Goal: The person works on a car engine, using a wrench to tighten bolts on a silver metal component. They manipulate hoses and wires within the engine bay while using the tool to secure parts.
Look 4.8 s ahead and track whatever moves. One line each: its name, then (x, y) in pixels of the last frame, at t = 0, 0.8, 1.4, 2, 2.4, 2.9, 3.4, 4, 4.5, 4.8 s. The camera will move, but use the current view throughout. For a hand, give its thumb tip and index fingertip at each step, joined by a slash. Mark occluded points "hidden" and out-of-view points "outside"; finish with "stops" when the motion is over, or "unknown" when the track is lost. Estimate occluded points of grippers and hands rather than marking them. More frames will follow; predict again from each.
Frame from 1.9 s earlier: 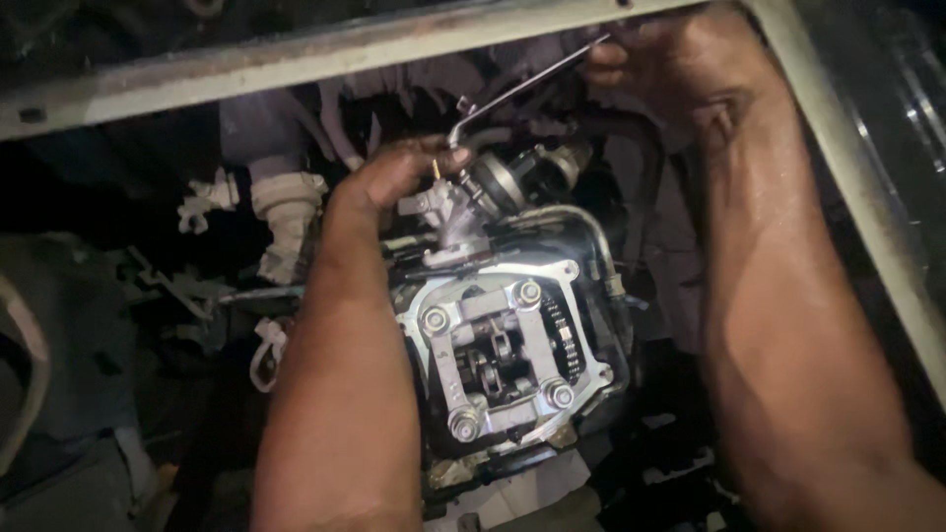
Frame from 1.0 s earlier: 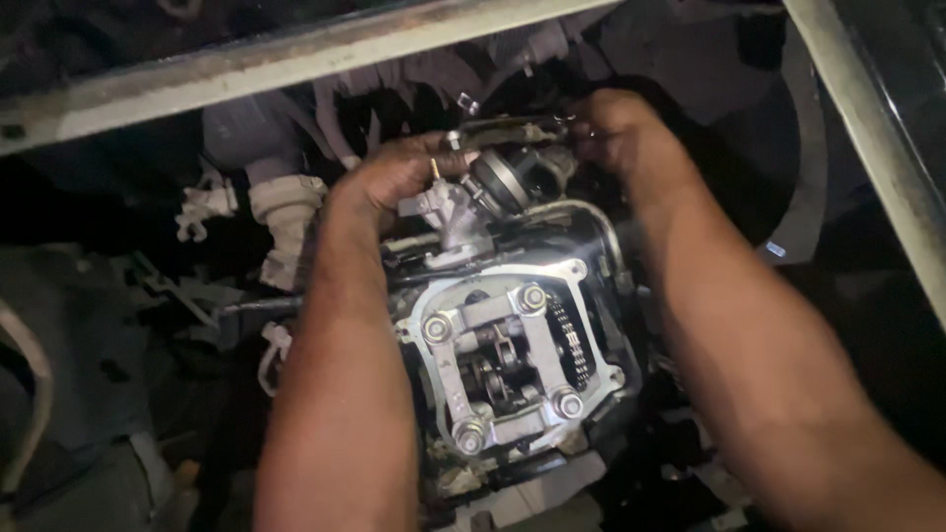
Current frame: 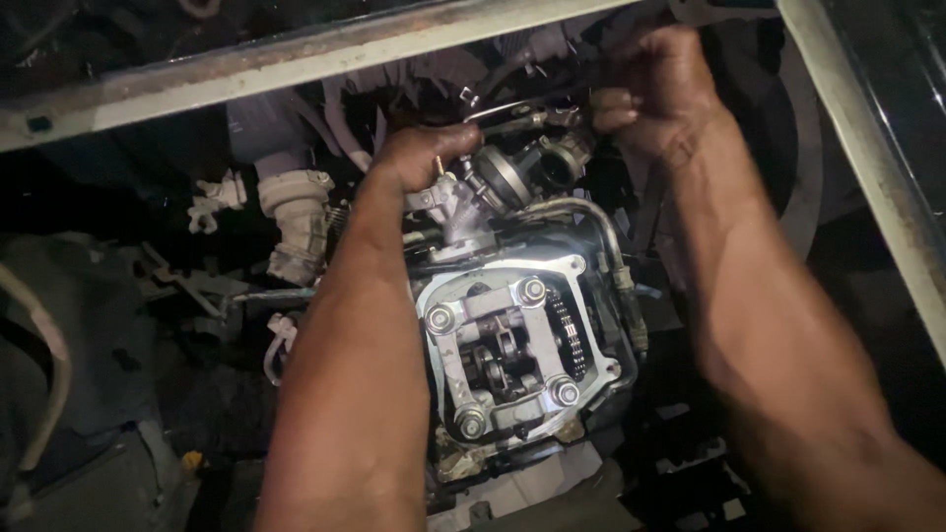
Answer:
silver ring wrench: (538, 98) (534, 91) (518, 104) (497, 121) (497, 127) (474, 121) (435, 138) (388, 135) (519, 214) (581, 187)
left hand: (467, 137)/(469, 134) (468, 146)/(464, 140) (424, 98)/(429, 125) (408, 172)/(393, 171) (412, 182)/(397, 186) (418, 186)/(406, 189) (380, 172)/(394, 180) (402, 191)/(387, 179) (384, 291)/(339, 239) (466, 233)/(473, 208)
right hand: (629, 43)/(629, 55) (589, 43)/(590, 46) (609, 44)/(592, 20) (591, 66)/(584, 54) (579, 69)/(577, 66) (486, 98)/(520, 58) (364, 179)/(450, 82) (325, 153)/(358, 86) (572, 268)/(572, 271) (528, 280)/(540, 242)

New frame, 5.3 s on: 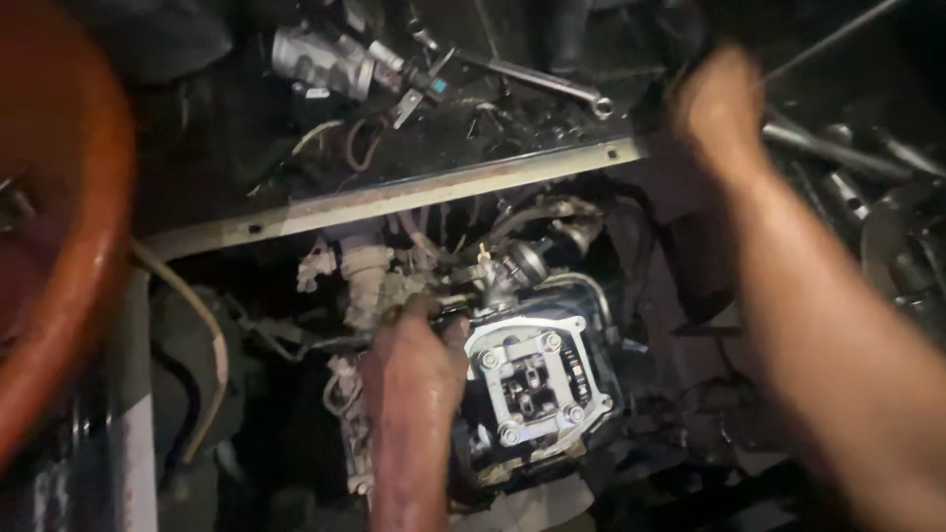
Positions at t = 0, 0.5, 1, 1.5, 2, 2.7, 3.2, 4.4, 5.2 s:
silver ring wrench: (625, 161) (662, 64) (662, 64) hidden hidden hidden hidden hidden hidden
left hand: (460, 332)/(426, 299) (450, 330)/(423, 312) (465, 351)/(437, 347) (481, 327)/(459, 318) (434, 350)/(419, 324) (374, 331)/(369, 294) (421, 361)/(397, 284) (358, 387)/(367, 359) (346, 385)/(340, 367)
right hand: (692, 69)/(697, 76) (675, 141)/(734, 87) (618, 342)/(624, 330) (632, 330)/(639, 252) (630, 323)/(611, 245) (597, 369)/(589, 307) (604, 376)/(575, 309) (607, 393)/(594, 303) (603, 386)/(590, 301)

